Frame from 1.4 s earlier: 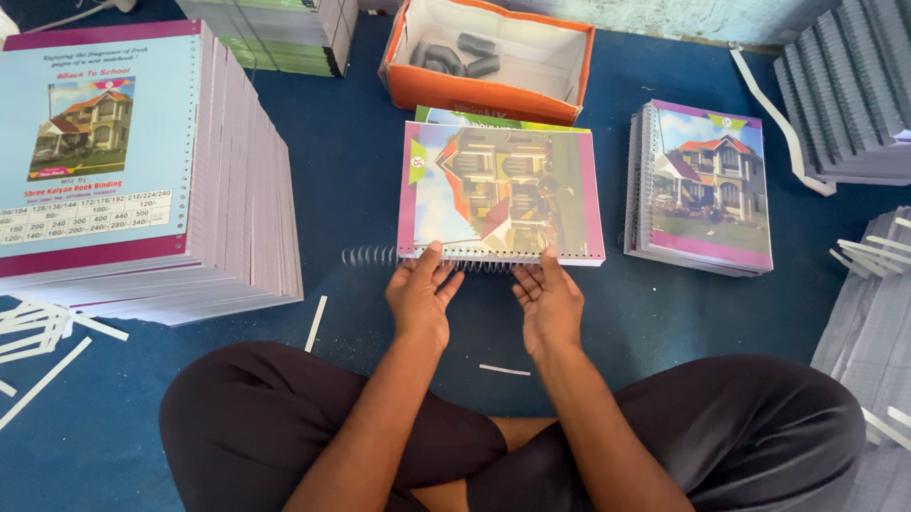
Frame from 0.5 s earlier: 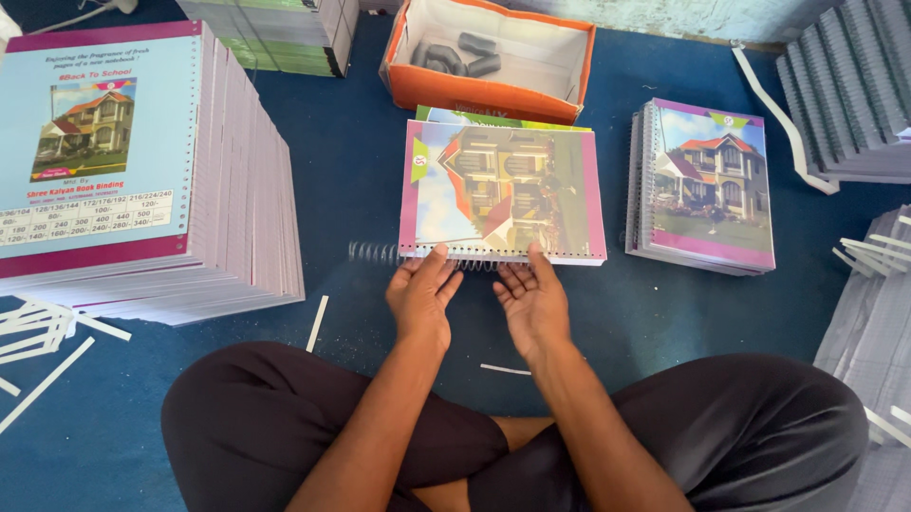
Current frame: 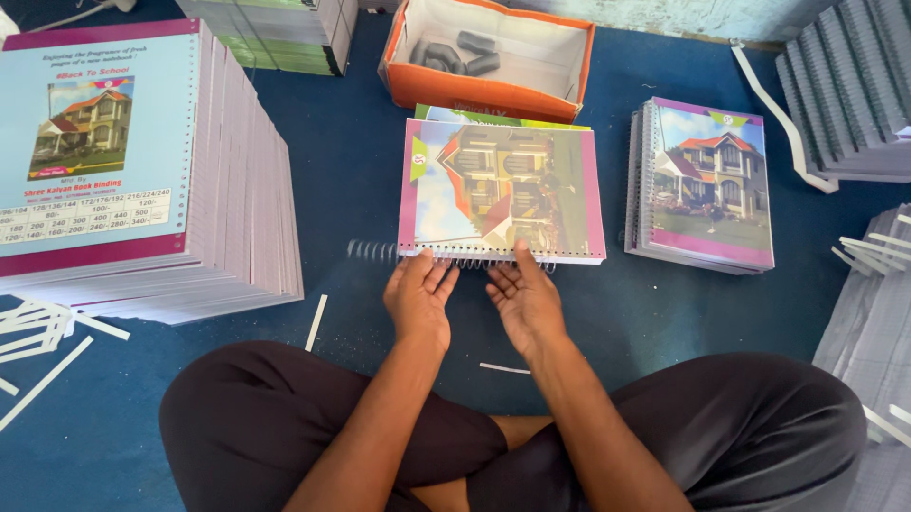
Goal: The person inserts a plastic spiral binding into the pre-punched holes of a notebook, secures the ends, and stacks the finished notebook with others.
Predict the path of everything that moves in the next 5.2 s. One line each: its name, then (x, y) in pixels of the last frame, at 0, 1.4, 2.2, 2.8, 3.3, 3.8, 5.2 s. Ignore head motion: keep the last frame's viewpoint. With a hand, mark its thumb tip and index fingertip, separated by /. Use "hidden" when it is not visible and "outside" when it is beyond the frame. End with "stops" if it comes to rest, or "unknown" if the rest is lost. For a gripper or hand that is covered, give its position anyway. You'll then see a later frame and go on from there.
left hand: (424, 251)/(424, 249) (422, 239)/(434, 255) (429, 243)/(430, 251) (436, 249)/(431, 248) (449, 249)/(443, 246) (429, 246)/(433, 241) (440, 243)/(430, 257)
right hand: (521, 246)/(508, 255) (525, 253)/(511, 251) (555, 252)/(534, 253) (555, 245)/(536, 249) (545, 244)/(525, 252) (519, 242)/(512, 260) (556, 255)/(547, 258)

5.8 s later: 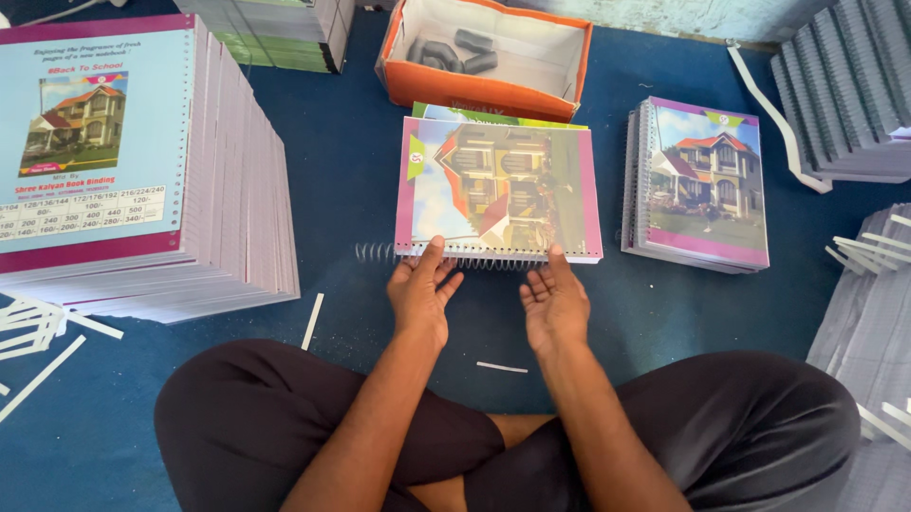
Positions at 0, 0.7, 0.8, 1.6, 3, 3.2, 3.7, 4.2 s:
left hand: (438, 241)/(435, 248) (438, 241)/(427, 256) (433, 238)/(432, 252) (431, 247)/(425, 242) (408, 238)/(418, 246) (418, 244)/(412, 238) (420, 237)/(417, 245) (454, 253)/(443, 244)
right hand: (557, 248)/(549, 261) (547, 254)/(543, 250) (543, 257)/(542, 254) (529, 243)/(523, 258) (532, 245)/(523, 258) (533, 241)/(521, 260) (570, 242)/(546, 257) (569, 254)/(545, 254)

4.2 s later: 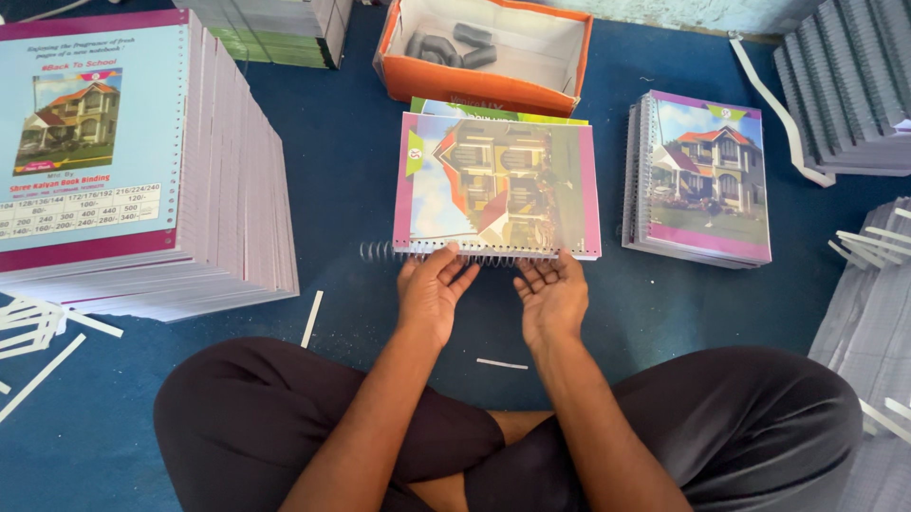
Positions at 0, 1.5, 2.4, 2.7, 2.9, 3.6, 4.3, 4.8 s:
left hand: (452, 250)/(441, 241) (422, 242)/(427, 245) (408, 236)/(431, 246) (460, 250)/(458, 248) (462, 240)/(460, 253) (428, 236)/(431, 253) (422, 233)/(434, 246) (437, 246)/(433, 236)
right hand: (568, 250)/(545, 250) (534, 239)/(516, 251) (536, 255)/(526, 251) (538, 244)/(524, 257) (543, 249)/(529, 247) (572, 258)/(565, 255) (580, 252)/(559, 259) (581, 240)/(552, 263)

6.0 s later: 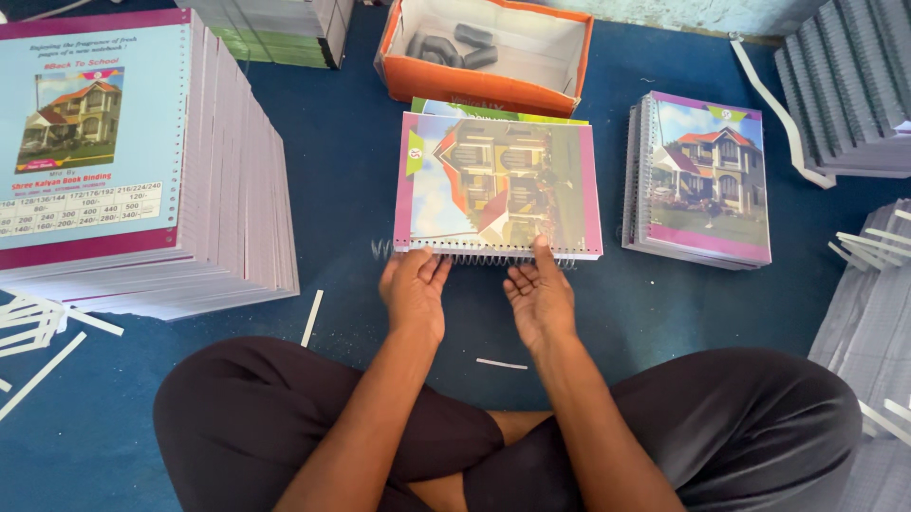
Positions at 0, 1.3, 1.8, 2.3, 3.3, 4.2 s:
left hand: (426, 242)/(419, 239) (440, 242)/(440, 248) (424, 232)/(433, 238) (427, 244)/(425, 239) (425, 234)/(432, 241) (440, 248)/(433, 240)
right hand: (541, 239)/(531, 253) (564, 241)/(542, 251) (578, 246)/(546, 254) (589, 243)/(557, 256) (541, 250)/(541, 249) (537, 247)/(531, 244)

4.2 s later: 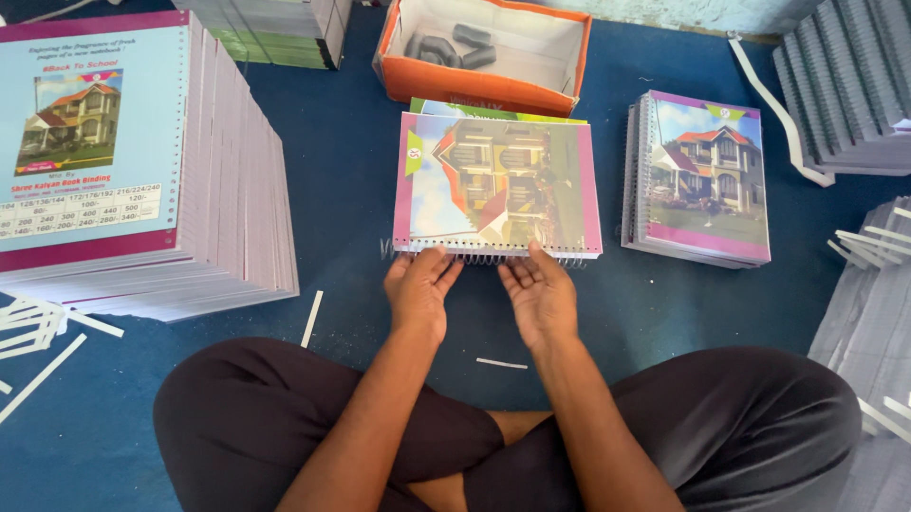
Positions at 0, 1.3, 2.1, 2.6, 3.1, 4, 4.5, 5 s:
left hand: (438, 247)/(431, 239) (435, 236)/(438, 253) (429, 238)/(433, 237) (432, 241)/(428, 250) (440, 245)/(429, 241) (446, 243)/(438, 237) (432, 237)/(443, 240) (428, 232)/(438, 253)
right hand: (535, 246)/(530, 243) (591, 255)/(574, 249) (591, 247)/(570, 255) (598, 243)/(574, 243) (576, 246)/(554, 243) (545, 241)/(545, 252) (551, 248)/(547, 248) (579, 248)/(559, 248)

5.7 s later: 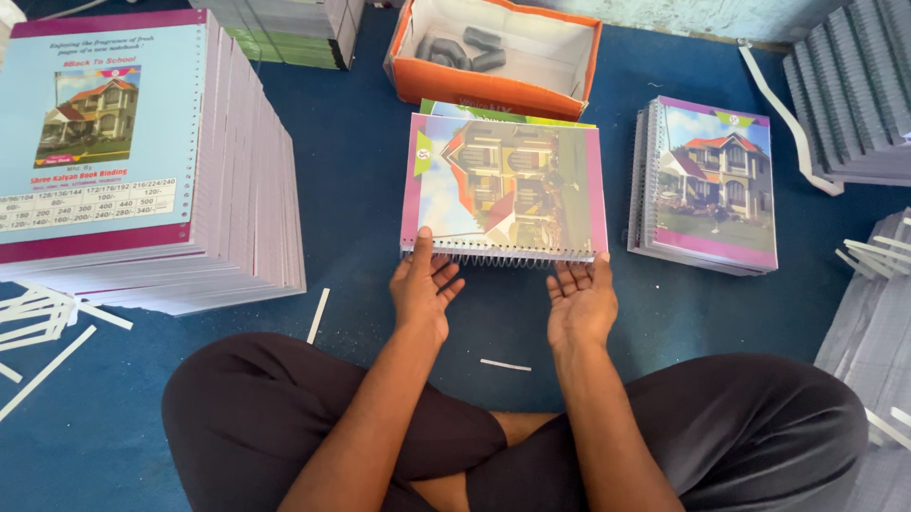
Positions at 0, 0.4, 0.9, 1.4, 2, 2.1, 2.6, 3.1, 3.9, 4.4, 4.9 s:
pink notebook with house cover: (504, 186) (503, 187) (503, 187) (504, 188) (506, 189) (507, 188) (517, 186) (515, 240) (483, 248) stops
clear plastic spiral coil: (503, 256) (502, 256) (503, 257) (504, 257) (507, 257) (507, 255) (520, 221) (527, 214) (485, 216) (492, 210) (491, 221)
left hand: (425, 231)/(437, 251) (429, 239)/(438, 240) (431, 236)/(439, 247) (431, 238)/(437, 243) (401, 228)/(418, 234) (395, 227)/(403, 227) (409, 233)/(405, 188) (391, 231)/(375, 202) (408, 240)/(387, 212) (416, 234)/(397, 211) (398, 238)/(367, 185)
right hand: (607, 257)/(583, 253) (606, 249)/(579, 256) (605, 249)/(577, 254) (598, 244)/(580, 255) (584, 240)/(576, 250) (587, 243)/(602, 247) (628, 242)/(637, 202) (639, 241)/(657, 214) (558, 255)/(568, 229) (571, 244)/(583, 228) (567, 248)/(579, 227)

